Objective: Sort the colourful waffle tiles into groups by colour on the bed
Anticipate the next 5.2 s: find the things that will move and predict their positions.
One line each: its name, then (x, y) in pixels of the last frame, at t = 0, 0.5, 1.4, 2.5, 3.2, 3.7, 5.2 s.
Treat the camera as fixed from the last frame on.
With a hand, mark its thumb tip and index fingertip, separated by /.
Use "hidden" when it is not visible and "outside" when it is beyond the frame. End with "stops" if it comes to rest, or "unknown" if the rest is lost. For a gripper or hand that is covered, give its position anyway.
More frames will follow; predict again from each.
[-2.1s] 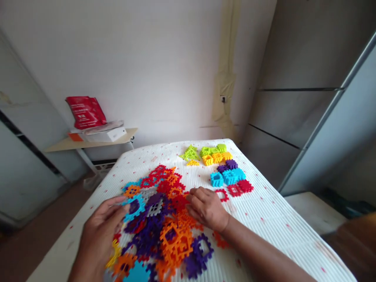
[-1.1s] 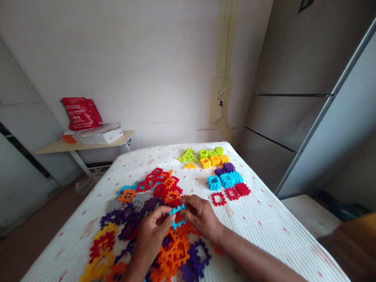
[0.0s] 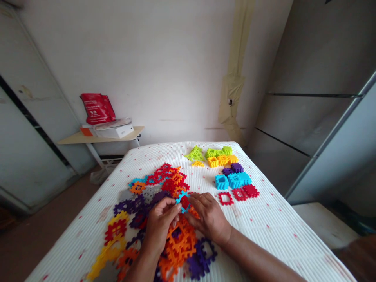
light blue waffle tile: (184, 202) (221, 176) (220, 178) hidden hidden hidden hidden
purple waffle tile: (137, 204) (137, 204) (137, 204) (135, 203) (140, 201) (147, 194) (180, 206)
left hand: (181, 204)/(177, 206) (172, 201)/(171, 198) (173, 201)/(172, 199) (130, 205)/(136, 197) (136, 203)/(138, 194) (143, 198)/(140, 200) (177, 207)/(176, 201)
right hand: (186, 215)/(186, 201) (222, 180)/(225, 178) (220, 182)/(224, 182) (207, 193)/(206, 193) (204, 194)/(206, 199) (205, 195)/(205, 200) (184, 222)/(183, 205)

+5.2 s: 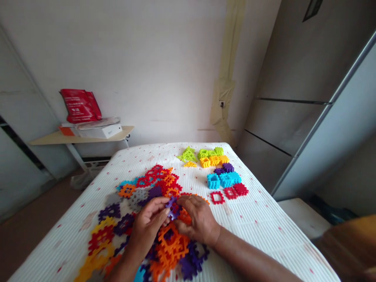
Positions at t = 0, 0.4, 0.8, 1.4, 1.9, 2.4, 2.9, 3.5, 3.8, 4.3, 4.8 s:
purple waffle tile: (172, 208) (210, 162) (220, 168) hidden hidden hidden hidden hidden hidden hidden hidden
yellow open-frame waffle tile: (101, 255) (101, 255) (101, 255) (101, 255) (101, 255) (101, 255) (88, 267) (98, 259) (114, 228) (164, 201) (175, 213)
left hand: (169, 209)/(168, 202) (162, 204)/(160, 194) (159, 203)/(157, 195) (158, 203)/(157, 195) (159, 203)/(158, 198) (121, 210)/(120, 208) (85, 269)/(95, 259) (94, 255)/(99, 250) (112, 229)/(109, 230) (157, 212)/(164, 215) (165, 221)/(173, 224)
right hand: (177, 223)/(176, 206) (213, 169)/(215, 162) (222, 168)/(226, 168) (222, 166)/(225, 164) (220, 167)/(217, 162) (224, 155)/(225, 156) (229, 157)/(233, 157) (223, 153)/(224, 155) (204, 163)/(205, 167) (165, 210)/(168, 201) (180, 227)/(172, 212)

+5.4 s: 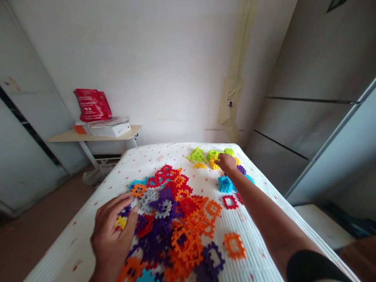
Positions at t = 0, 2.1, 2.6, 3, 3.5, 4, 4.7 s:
solid yellow waffle tile: (111, 270) (111, 270) (121, 250) (129, 234) (139, 213) (191, 203) (233, 156)
right hand: (217, 161)/(219, 159) (246, 157)/(245, 157) (248, 156)/(247, 157) (247, 156)/(245, 157) (221, 167)/(222, 167) (191, 214)/(185, 197) (235, 162)/(232, 154)

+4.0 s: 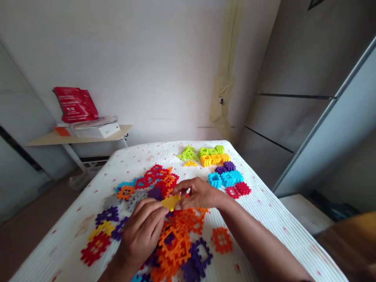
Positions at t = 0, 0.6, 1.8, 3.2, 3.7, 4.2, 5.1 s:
solid yellow waffle tile: (171, 202) (222, 153) (221, 158) hidden hidden hidden hidden
right hand: (176, 213)/(171, 196) (224, 158)/(221, 151) (224, 167)/(223, 160) (223, 175)/(217, 166) (223, 176)/(216, 165) (221, 172)/(215, 162) (222, 171)/(218, 160)

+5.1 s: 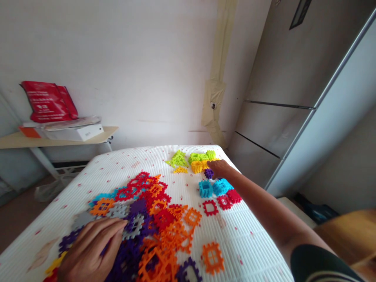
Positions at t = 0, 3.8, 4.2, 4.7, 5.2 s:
left hand: (124, 235)/(129, 229) (116, 233)/(121, 230) (113, 235)/(121, 229) (55, 244)/(63, 235) (83, 274)/(96, 257)
right hand: (213, 179)/(209, 167) (207, 192)/(205, 188) (207, 192)/(204, 186) (205, 210)/(204, 201) (195, 224)/(190, 220)

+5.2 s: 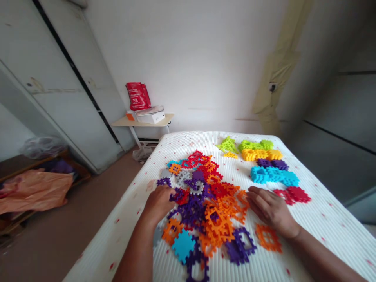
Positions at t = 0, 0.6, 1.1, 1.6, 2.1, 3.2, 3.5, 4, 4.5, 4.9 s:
purple waffle tile: (176, 196) (189, 178) (200, 181) (203, 181) (267, 158) hidden hidden hidden hidden hidden
purple waffle tile: (164, 183) (164, 183) (164, 183) (164, 183) (164, 183) (164, 183) (164, 183) (168, 182) (173, 184) (177, 178)
left hand: (171, 202)/(176, 196) (181, 179)/(179, 175) (197, 183)/(193, 175) (202, 186)/(195, 175) (198, 185)/(191, 174) (174, 177)/(172, 173) (154, 179)/(157, 176) (167, 187)/(166, 178) (167, 188)/(170, 184) (175, 180)/(176, 175)
right hand: (251, 202)/(246, 197) (243, 193)/(238, 190) (203, 196)/(205, 187) (207, 199)/(208, 180) (265, 159)/(272, 159) (293, 144)/(291, 145) (289, 143)/(288, 143) (287, 144)/(287, 143) (282, 145)/(281, 144) (239, 160)/(236, 160)

